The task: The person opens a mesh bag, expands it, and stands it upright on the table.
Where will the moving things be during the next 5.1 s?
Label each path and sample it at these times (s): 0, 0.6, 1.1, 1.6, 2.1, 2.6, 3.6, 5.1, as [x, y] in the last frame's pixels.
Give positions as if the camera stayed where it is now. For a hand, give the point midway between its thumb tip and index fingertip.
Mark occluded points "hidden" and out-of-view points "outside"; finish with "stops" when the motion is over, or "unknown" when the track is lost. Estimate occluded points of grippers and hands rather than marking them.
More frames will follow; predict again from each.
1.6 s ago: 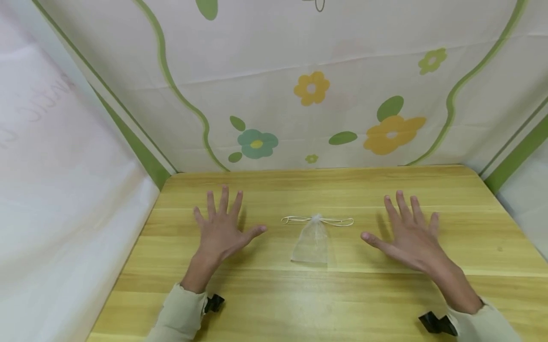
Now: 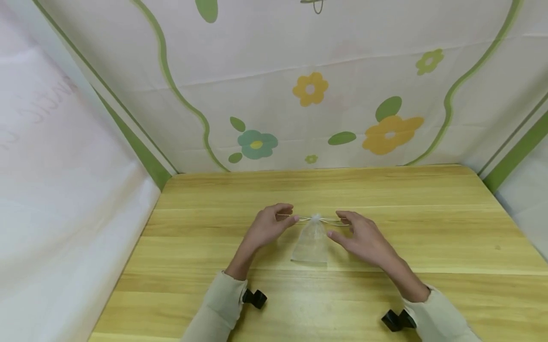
sheer white mesh drawstring bag: [312, 241] [312, 241] [321, 243] [321, 230] [322, 234] [321, 234] [321, 225] [313, 221]
left hand: [296, 213] [307, 223] [309, 219] [312, 212] [316, 213] [312, 212] [311, 209] [301, 203]
right hand: [334, 223] [322, 229] [325, 225] [325, 215] [326, 215] [328, 212] [331, 209] [323, 201]

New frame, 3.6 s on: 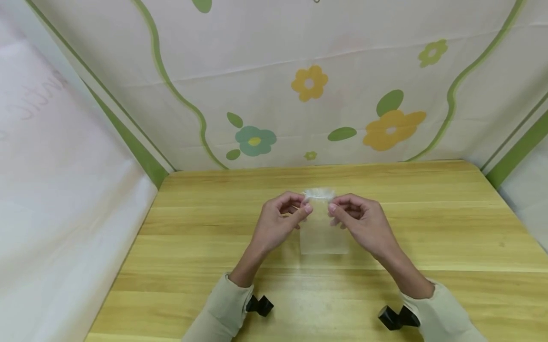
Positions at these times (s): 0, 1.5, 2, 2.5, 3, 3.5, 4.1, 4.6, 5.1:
sheer white mesh drawstring bag: [321, 223] [312, 220] [310, 217] [312, 216] [310, 214] [308, 215] [307, 222] [308, 225] [310, 228]
left hand: [311, 207] [300, 201] [294, 197] [298, 198] [296, 197] [297, 199] [302, 203] [308, 207] [304, 214]
right hand: [330, 207] [323, 199] [326, 197] [326, 198] [328, 196] [333, 191] [326, 205] [321, 211] [321, 215]

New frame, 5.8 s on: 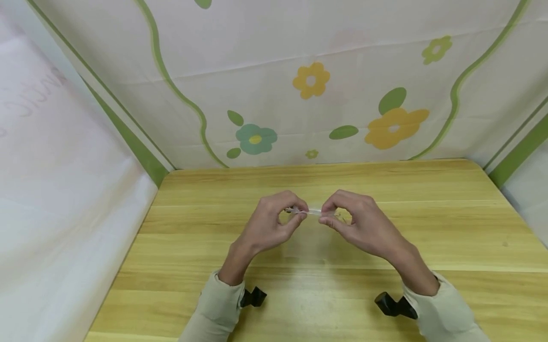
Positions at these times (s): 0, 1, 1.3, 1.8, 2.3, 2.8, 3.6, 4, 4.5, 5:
sheer white mesh drawstring bag: [310, 229] [315, 230] [317, 231] [317, 243] [319, 226] [323, 228] [325, 224] [325, 221] [334, 193] [315, 205]
left hand: [307, 216] [306, 223] [302, 222] [301, 224] [306, 218] [301, 214] [305, 197] [302, 192] [306, 195] [301, 194]
right hand: [323, 220] [328, 220] [331, 220] [334, 225] [333, 214] [335, 211] [336, 198] [341, 196] [359, 179] [350, 182]

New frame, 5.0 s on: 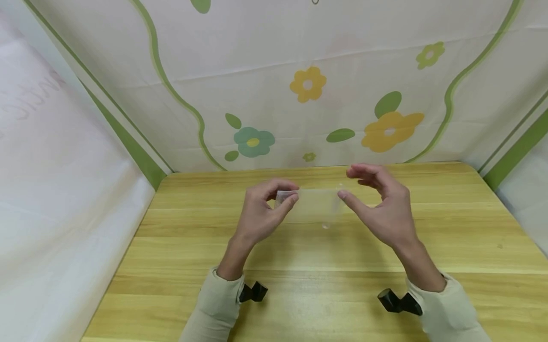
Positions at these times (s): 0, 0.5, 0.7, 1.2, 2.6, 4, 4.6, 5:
sheer white mesh drawstring bag: [313, 206] [315, 218] [315, 216] [321, 203] [324, 208] [320, 213] [318, 216] [318, 210]
left hand: [299, 195] [309, 201] [308, 200] [298, 194] [304, 197] [301, 195] [304, 198] [307, 199]
right hand: [347, 183] [324, 209] [325, 209] [338, 196] [334, 200] stops

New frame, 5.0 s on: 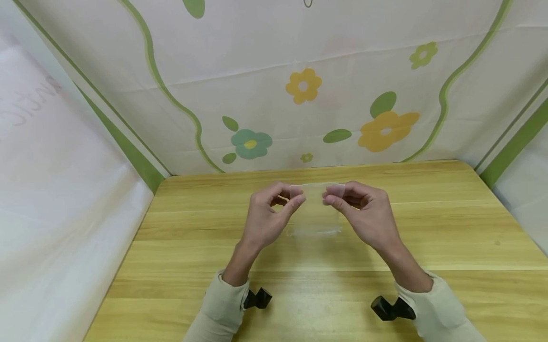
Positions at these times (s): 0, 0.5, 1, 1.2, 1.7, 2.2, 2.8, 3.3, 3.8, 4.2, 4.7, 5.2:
left hand: [304, 200] [310, 205] [310, 204] [308, 202] [308, 206] [306, 201] [312, 205] [308, 204] [308, 201] [309, 200] [314, 199] [319, 206]

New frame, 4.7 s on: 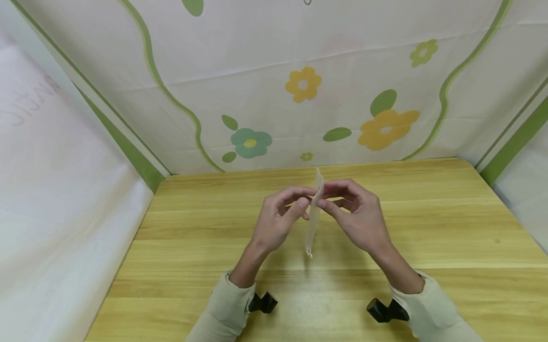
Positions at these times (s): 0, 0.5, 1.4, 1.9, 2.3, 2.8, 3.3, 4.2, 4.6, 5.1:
sheer white mesh drawstring bag: [314, 211] [313, 215] [313, 217] [318, 223] [317, 224] [312, 221] [312, 220] [300, 211] [308, 205] [308, 202]
left hand: [314, 198] [319, 205] [305, 198] [314, 205] [307, 200] [309, 202] [306, 200] [301, 189] stops
right hand: [322, 197] [324, 199] [327, 195] [327, 196] [328, 194] [324, 194] [327, 193] [314, 188] [323, 185] [320, 184]

